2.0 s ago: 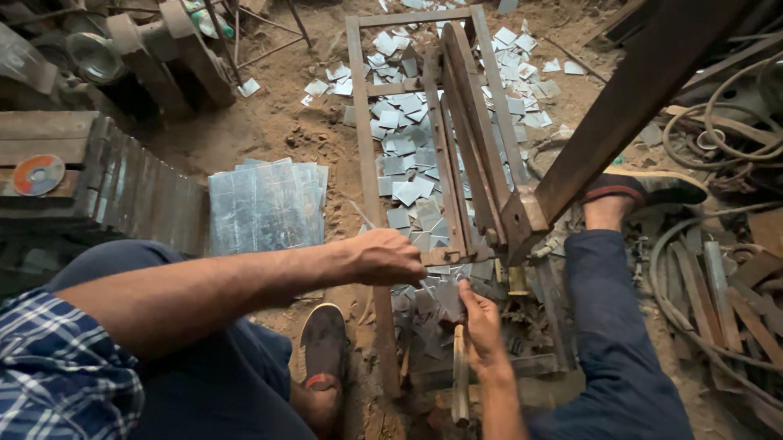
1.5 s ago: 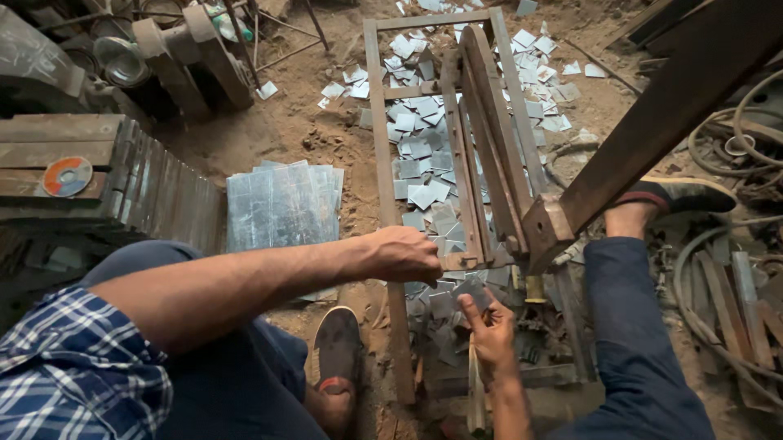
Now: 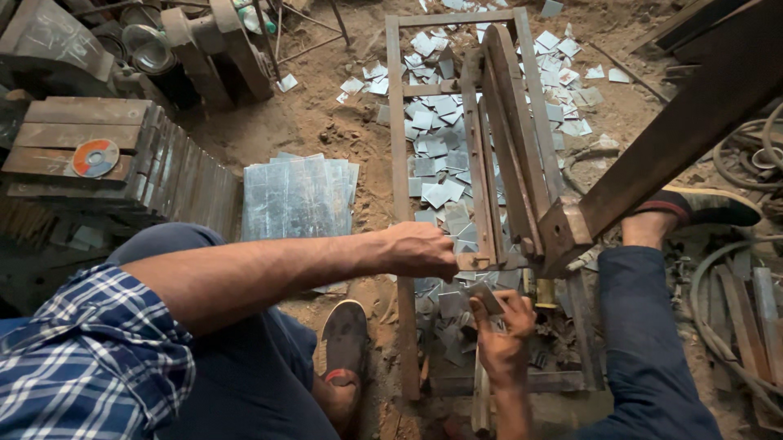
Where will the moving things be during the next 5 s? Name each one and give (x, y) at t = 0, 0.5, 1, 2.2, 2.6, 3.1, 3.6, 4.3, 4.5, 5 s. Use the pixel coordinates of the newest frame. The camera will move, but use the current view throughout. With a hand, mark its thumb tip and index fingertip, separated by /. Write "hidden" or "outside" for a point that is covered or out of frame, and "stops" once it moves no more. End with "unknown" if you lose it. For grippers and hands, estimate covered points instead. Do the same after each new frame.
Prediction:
notched metal sheet: (438, 271) (438, 270) (437, 268) (439, 270) (441, 269) (439, 267) (433, 270) (435, 285) stops
left hand: (448, 275)/(438, 272) (452, 275)/(441, 269) (451, 279)/(438, 271) (449, 274)/(435, 266) (455, 271)/(436, 266) (450, 267)/(440, 267) (444, 273)/(434, 270) (437, 292)/(431, 285) (442, 299)/(435, 286) (440, 306)/(430, 289)
right hand: (469, 303)/(477, 303) (496, 293)/(491, 306) (497, 288)/(481, 296) (468, 302)/(479, 281) (471, 299)/(482, 279) (474, 298)/(475, 284) (510, 302)/(477, 289) (459, 324)/(457, 319) (463, 325)/(459, 321) (459, 338)/(457, 327)

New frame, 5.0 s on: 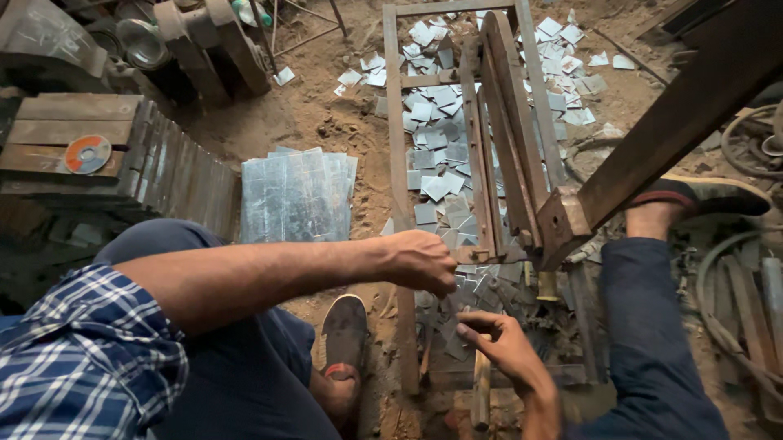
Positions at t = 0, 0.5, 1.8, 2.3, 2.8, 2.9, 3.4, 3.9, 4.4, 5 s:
notched metal sheet: (433, 284) (428, 288) (439, 286) (395, 303) (399, 315) (400, 314) (396, 315) (402, 306) (415, 281) (391, 280)
left hand: (440, 301)/(429, 283) (435, 297)/(426, 285) (449, 284)/(437, 276) (442, 294)/(429, 283) (446, 301)/(428, 293) (446, 302)/(430, 295) (445, 298)/(428, 285) (447, 297)/(425, 271) (454, 284)/(443, 273) (423, 287)/(414, 269)
right hand: (459, 332)/(457, 321) (454, 336)/(452, 327) (460, 323)/(514, 266) (473, 314)/(500, 275) (475, 313)/(480, 293) (474, 314)/(480, 294) (474, 310)/(476, 291) (476, 308)/(480, 309) (478, 306)/(481, 299) (449, 320)/(444, 294)

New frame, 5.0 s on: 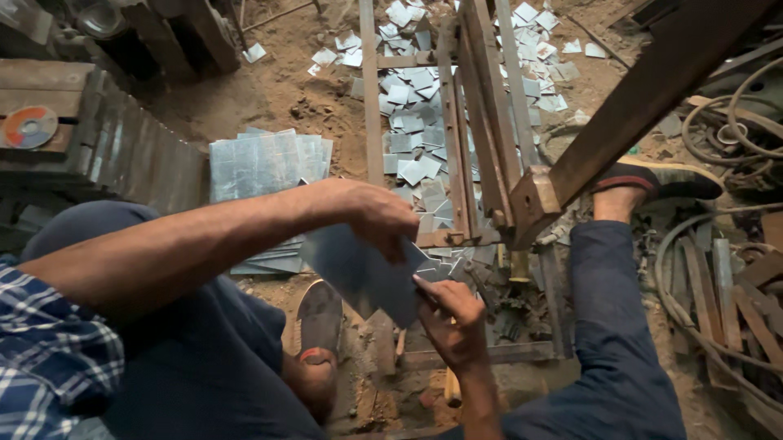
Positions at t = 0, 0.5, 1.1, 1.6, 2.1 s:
notched metal sheet: (365, 263) (369, 261) (371, 250) (385, 231) (393, 241)
left hand: (397, 269)/(389, 252) (400, 274)/(390, 255) (398, 257)/(391, 241) (409, 248)/(402, 243) (403, 262)/(397, 253)
right hand: (422, 302)/(418, 276) (421, 298)/(427, 282) (433, 293)/(439, 275) (458, 277)/(430, 274) (427, 293)/(417, 299)

